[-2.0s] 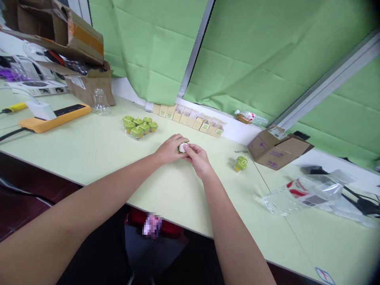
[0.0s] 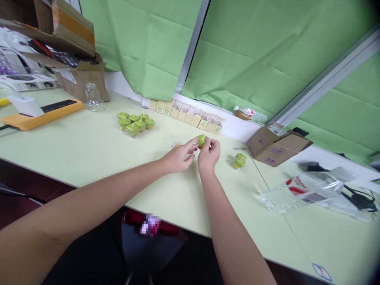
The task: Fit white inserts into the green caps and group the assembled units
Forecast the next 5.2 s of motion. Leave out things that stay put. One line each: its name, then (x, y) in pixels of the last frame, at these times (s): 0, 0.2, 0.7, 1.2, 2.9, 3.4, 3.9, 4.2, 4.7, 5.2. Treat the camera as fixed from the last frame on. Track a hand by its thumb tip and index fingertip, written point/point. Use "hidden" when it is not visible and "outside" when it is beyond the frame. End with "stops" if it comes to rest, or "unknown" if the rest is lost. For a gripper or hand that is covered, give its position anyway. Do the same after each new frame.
green cap: (201, 140) (201, 141) (200, 142) (201, 142) (196, 144) (185, 147) (183, 148) (183, 148) (176, 143) (149, 123)
small clear plastic cup: (175, 142) (175, 142) (175, 142) hidden (177, 142) (181, 151) (182, 155) (182, 154) (176, 147) (162, 140)
small clear plastic cup: (236, 165) (236, 165) (236, 165) (236, 165) (236, 165) (236, 165) (236, 165) (236, 165) (236, 165) (220, 160)
left hand: (193, 158)/(200, 138) (192, 155)/(199, 137) (190, 152)/(193, 135) (189, 150)/(190, 131) (179, 149)/(179, 134) (185, 158)/(184, 153) (185, 159)/(187, 151) (187, 155)/(188, 149) (180, 147)/(179, 144) (157, 130)/(161, 130)
right hand: (209, 139)/(206, 141) (209, 139)/(206, 141) (208, 139)/(205, 142) (208, 140)/(205, 143) (204, 140)/(201, 142) (190, 143)/(187, 144) (188, 144)/(186, 146) (186, 145)/(185, 148) (216, 143)/(221, 140) (236, 161)/(236, 156)

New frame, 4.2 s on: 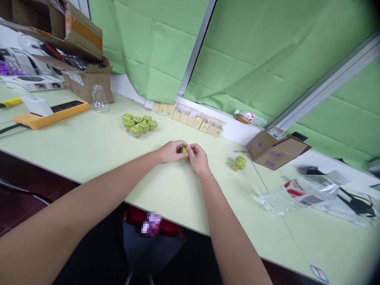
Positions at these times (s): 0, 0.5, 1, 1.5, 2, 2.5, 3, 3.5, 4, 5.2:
green cap: (185, 150) (179, 144) (153, 124) (153, 129) stops
small clear plastic cup: (184, 155) (179, 148) (165, 141) (152, 134) stops
green cap: (239, 163) (239, 163) (240, 160) (209, 154) (195, 146) (197, 148) (193, 150) (190, 154) (189, 151) (188, 147)
white insert: hidden hidden hidden hidden (191, 147) (194, 151) (190, 153) (192, 156) (193, 155) (195, 151)
small clear plastic cup: (236, 168) (236, 168) (220, 162) (207, 158) (184, 150) (180, 143) (177, 142) stops
left hand: (189, 156)/(190, 151) (182, 148)/(181, 145) (159, 131)/(163, 132) (173, 136)/(178, 128) (187, 154)/(190, 144) (182, 149)/(185, 139) (186, 155)/(198, 147) (188, 157)/(199, 148) (190, 158)/(197, 147) (189, 152)/(191, 144)
right hand: (188, 146)/(187, 149) (217, 145)/(221, 142) (236, 163)/(236, 158) (211, 150)/(210, 152) (201, 141)/(201, 145) (193, 145)/(195, 146) (189, 149)/(189, 151) (189, 151)/(188, 151) (191, 151)/(190, 154) (192, 156)/(193, 145)

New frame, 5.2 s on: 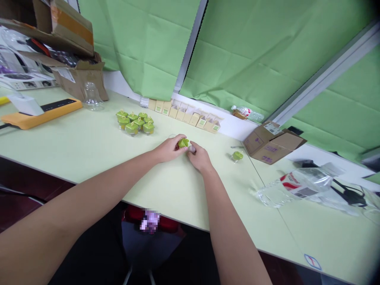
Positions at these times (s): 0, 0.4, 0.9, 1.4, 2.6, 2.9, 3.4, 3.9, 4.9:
right hand: (189, 152)/(190, 142) (200, 140)/(197, 140) (188, 144)/(184, 143) (188, 145)/(186, 144) (189, 144)/(187, 145) (196, 139)/(194, 140) (195, 140)/(196, 142) (192, 141)/(194, 139) (186, 144)/(185, 143)

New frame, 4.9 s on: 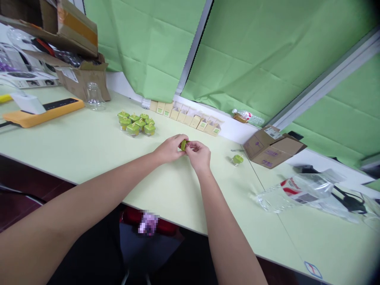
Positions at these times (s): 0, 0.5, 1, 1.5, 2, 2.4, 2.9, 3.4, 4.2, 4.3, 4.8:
green cap: (183, 145) (187, 142) (190, 141) (190, 139) (189, 139) (188, 142) (189, 142) (188, 144) (186, 143) (185, 143) (188, 142)
left hand: (184, 151)/(188, 143) (188, 148)/(191, 140) (187, 148)/(194, 135) (189, 145)/(191, 136) (189, 144)/(189, 139) (189, 146)/(189, 142) (190, 146)/(190, 142) (189, 145)/(188, 142) (183, 144)/(185, 140) (184, 143)/(185, 140) (188, 141)/(187, 140)
right hand: (187, 146)/(186, 145) (190, 143)/(190, 143) (192, 145)/(191, 141) (191, 142)/(190, 142) (190, 143)/(187, 141) (188, 145)/(187, 144) (189, 146)/(187, 144) (190, 145)/(187, 142) (187, 143)/(187, 142) (188, 143)/(188, 142) (190, 142)/(194, 141)

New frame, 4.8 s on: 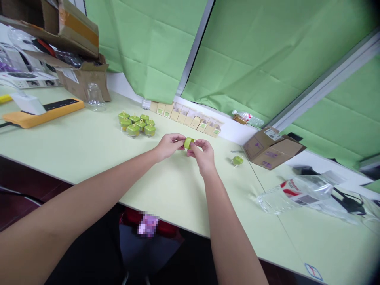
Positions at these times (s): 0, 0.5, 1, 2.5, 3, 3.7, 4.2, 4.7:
green cap: (189, 143) (190, 145) (191, 143) (180, 135) (182, 137) stops
left hand: (188, 142)/(187, 141) (186, 142)/(187, 141) (189, 141)/(190, 143) (179, 130)/(181, 135) (183, 132)/(184, 137) (182, 133)/(184, 139) (183, 138)/(185, 138) (183, 139)/(185, 139)
right hand: (190, 143)/(194, 142) (189, 143)/(189, 143) (190, 143)/(192, 142) (191, 146)/(189, 142) (190, 144)/(192, 138) (185, 143)/(189, 137) (184, 146)/(188, 137) (183, 146)/(187, 138)

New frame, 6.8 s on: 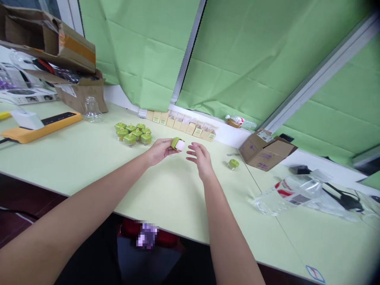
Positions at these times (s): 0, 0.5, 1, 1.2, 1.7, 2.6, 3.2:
green cap: (176, 143) (185, 150) (181, 151) (178, 157) (174, 156) (144, 141) (143, 143)
white insert: (180, 145) (185, 155) (179, 156) hidden hidden hidden hidden
small clear plastic cup: hidden (172, 150) (175, 159) (175, 161) (174, 160) (143, 146) (143, 148)
clear cup with green cap: (233, 164) (233, 164) (233, 164) (233, 164) (233, 164) (218, 162) (210, 161)
left hand: (177, 140)/(181, 142) (173, 145)/(176, 139) (180, 167)/(180, 153) (181, 167)/(181, 154) (175, 160)/(179, 155) (156, 146)/(162, 149) (167, 150)/(174, 147)
right hand: (194, 144)/(192, 145) (187, 148)/(189, 149) (184, 148)/(183, 149) (180, 152)/(178, 153) (205, 151)/(207, 149) (224, 158)/(231, 155) (209, 155)/(205, 158)

